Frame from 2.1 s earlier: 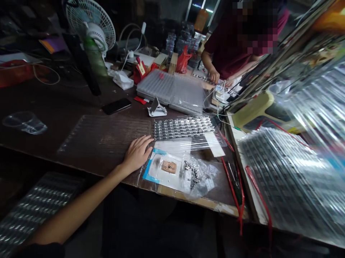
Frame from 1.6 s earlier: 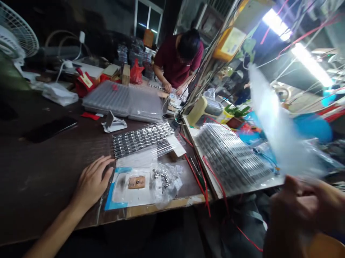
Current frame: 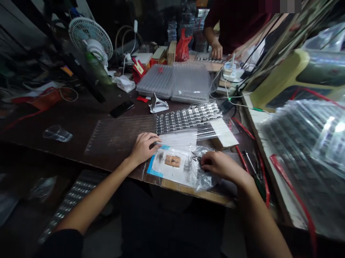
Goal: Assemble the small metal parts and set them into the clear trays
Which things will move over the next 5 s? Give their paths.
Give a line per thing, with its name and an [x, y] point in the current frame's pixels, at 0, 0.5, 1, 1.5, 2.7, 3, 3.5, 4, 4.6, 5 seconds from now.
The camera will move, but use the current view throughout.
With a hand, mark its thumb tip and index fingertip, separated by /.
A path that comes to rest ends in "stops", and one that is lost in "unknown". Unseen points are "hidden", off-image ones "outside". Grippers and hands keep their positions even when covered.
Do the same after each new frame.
small clear plastic bag: [205, 172] [206, 172] [204, 171] [204, 171] [206, 167] [206, 165] [203, 168] [202, 170] [213, 172] [213, 172]
oblong shiny metal piece: hidden [157, 131] [162, 152] [160, 158] [169, 159] [169, 160] [169, 161] [163, 155] [162, 153] [164, 152]
left hand: [159, 142]/[160, 141] [157, 130]/[157, 130] [167, 153]/[168, 151] [164, 158]/[165, 155] [172, 160]/[172, 158] [171, 160]/[171, 159] [172, 162]/[173, 161] [166, 154]/[167, 153] [165, 154]/[166, 152] [169, 153]/[168, 152]
right hand: [204, 166]/[202, 167] [201, 154]/[203, 158] [182, 149]/[178, 151] [175, 162]/[168, 161] [220, 176]/[213, 171] [218, 172]/[212, 166] [209, 167]/[201, 167] [200, 163]/[199, 162] [174, 162]/[170, 162] [179, 158]/[173, 154]

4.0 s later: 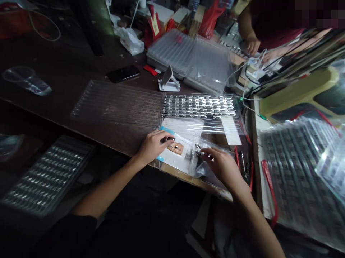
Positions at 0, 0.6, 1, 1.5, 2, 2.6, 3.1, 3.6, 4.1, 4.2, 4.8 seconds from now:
small clear plastic bag: [206, 162] [221, 166] [221, 166] [221, 166] [221, 166] [221, 166] [221, 166] [211, 159] [216, 160] [219, 162] [205, 155]
oblong shiny metal piece: [169, 139] [167, 136] [170, 136] [177, 146] [172, 135] [144, 119] [128, 120] stops
left hand: [173, 139]/[174, 138] [172, 138]/[172, 136] [176, 139]/[175, 137] [183, 148]/[181, 147] [178, 136]/[177, 135] [149, 121]/[148, 120] [160, 138]/[162, 136] [160, 139]/[163, 138] [158, 138]/[161, 137] stops
right hand: [204, 154]/[201, 153] [179, 148]/[173, 148] [185, 146]/[179, 141] [202, 140]/[195, 138] [205, 145]/[199, 144] [206, 156]/[202, 156] [239, 146]/[232, 144] [225, 162]/[223, 160] [237, 164]/[236, 162] [238, 164]/[237, 163] [227, 162]/[224, 162]

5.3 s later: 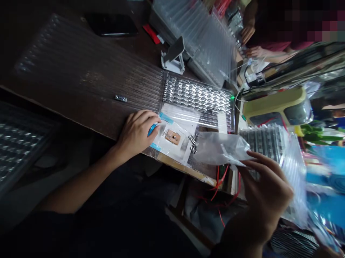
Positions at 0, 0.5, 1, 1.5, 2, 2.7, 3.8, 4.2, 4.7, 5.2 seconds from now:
small clear plastic bag: [222, 149] [236, 164] [195, 213] [151, 163] hidden hidden hidden hidden hidden hidden
oblong shiny metal piece: hidden hidden hidden hidden hidden hidden [189, 98] [178, 126] [183, 135] [183, 136]
left hand: [157, 127]/[161, 123] [158, 127]/[161, 122] [206, 214]/[207, 177] [139, 136]/[135, 129] [150, 57]/[139, 27] [146, 119]/[150, 110] [179, 99]/[180, 98] [175, 129]/[174, 126] [178, 134]/[177, 132] [177, 138]/[175, 135]
right hand: [237, 163]/[238, 163] [248, 182]/[254, 185] [204, 200]/[205, 204] unknown

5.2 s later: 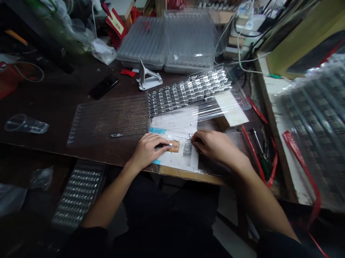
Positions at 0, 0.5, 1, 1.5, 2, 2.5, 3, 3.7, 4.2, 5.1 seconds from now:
oblong shiny metal piece: [167, 145] [156, 137] [158, 138] [173, 145] [166, 140] [130, 133] [125, 134] [118, 135] stops
oblong shiny metal piece: hidden hidden hidden hidden hidden hidden [147, 116] [164, 136] [165, 146] [159, 142]
left hand: [169, 147]/[168, 145] [161, 137]/[160, 137] [161, 138]/[162, 137] [177, 146]/[177, 145] [168, 138]/[168, 137] [130, 132]/[131, 132] [147, 118]/[149, 117] [163, 136]/[166, 134] [170, 147]/[170, 145] [163, 143]/[163, 140]
right hand: [196, 141]/[195, 143] [178, 143]/[173, 143] [171, 150]/[167, 149] [191, 134]/[186, 133] [190, 142]/[188, 142] [179, 141]/[172, 144] [171, 150]/[168, 148] [191, 136]/[190, 137] [179, 138]/[176, 139] [170, 150]/[166, 148]

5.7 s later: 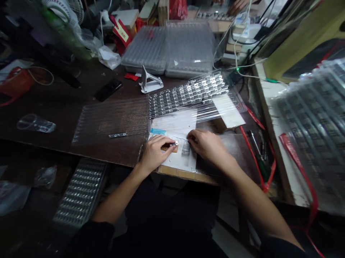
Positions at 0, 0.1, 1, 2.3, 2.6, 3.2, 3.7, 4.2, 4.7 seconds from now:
oblong shiny metal piece: [172, 144] [173, 144] [133, 132] hidden [122, 135] stops
oblong shiny metal piece: hidden hidden hidden [151, 113] [161, 138] [167, 146] [167, 146] [160, 141] [168, 139]
left hand: [176, 145]/[176, 144] [176, 145]/[175, 145] [135, 131]/[136, 130] [152, 115]/[153, 116] [161, 140]/[164, 138] [168, 147]/[169, 145] [168, 148]/[169, 146] [162, 143]/[162, 141] [172, 140]/[171, 139]
right hand: [190, 139]/[189, 139] [190, 136]/[187, 137] [172, 147]/[167, 149] [186, 136]/[182, 137] [177, 143]/[172, 144] [178, 143]/[173, 143] [177, 144]/[172, 144] [170, 150]/[166, 149] [195, 144]/[196, 143]

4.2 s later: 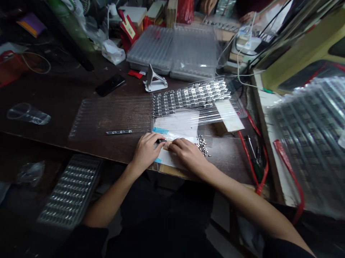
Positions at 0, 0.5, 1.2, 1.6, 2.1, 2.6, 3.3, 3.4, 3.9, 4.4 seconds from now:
oblong shiny metal piece: [161, 140] [170, 139] [173, 143] [165, 137] [141, 130] [135, 125] [130, 131] stops
oblong shiny metal piece: hidden hidden hidden hidden hidden hidden [167, 135] [169, 142] [169, 145] [167, 147]
left hand: [164, 142]/[165, 140] [175, 140]/[175, 139] [178, 145]/[176, 145] [166, 137]/[167, 137] [142, 129]/[143, 130] [140, 126]/[143, 123] [167, 136]/[169, 134] [170, 142]/[172, 142] [170, 146]/[171, 146] [170, 146]/[171, 147]
right hand: [172, 150]/[168, 149] [197, 145]/[198, 144] [192, 137]/[186, 137] [182, 144]/[175, 144] [174, 145]/[168, 147] [171, 152]/[164, 152] [194, 144]/[189, 144] [192, 142]/[186, 142] [182, 146]/[177, 147] [181, 145]/[175, 146]

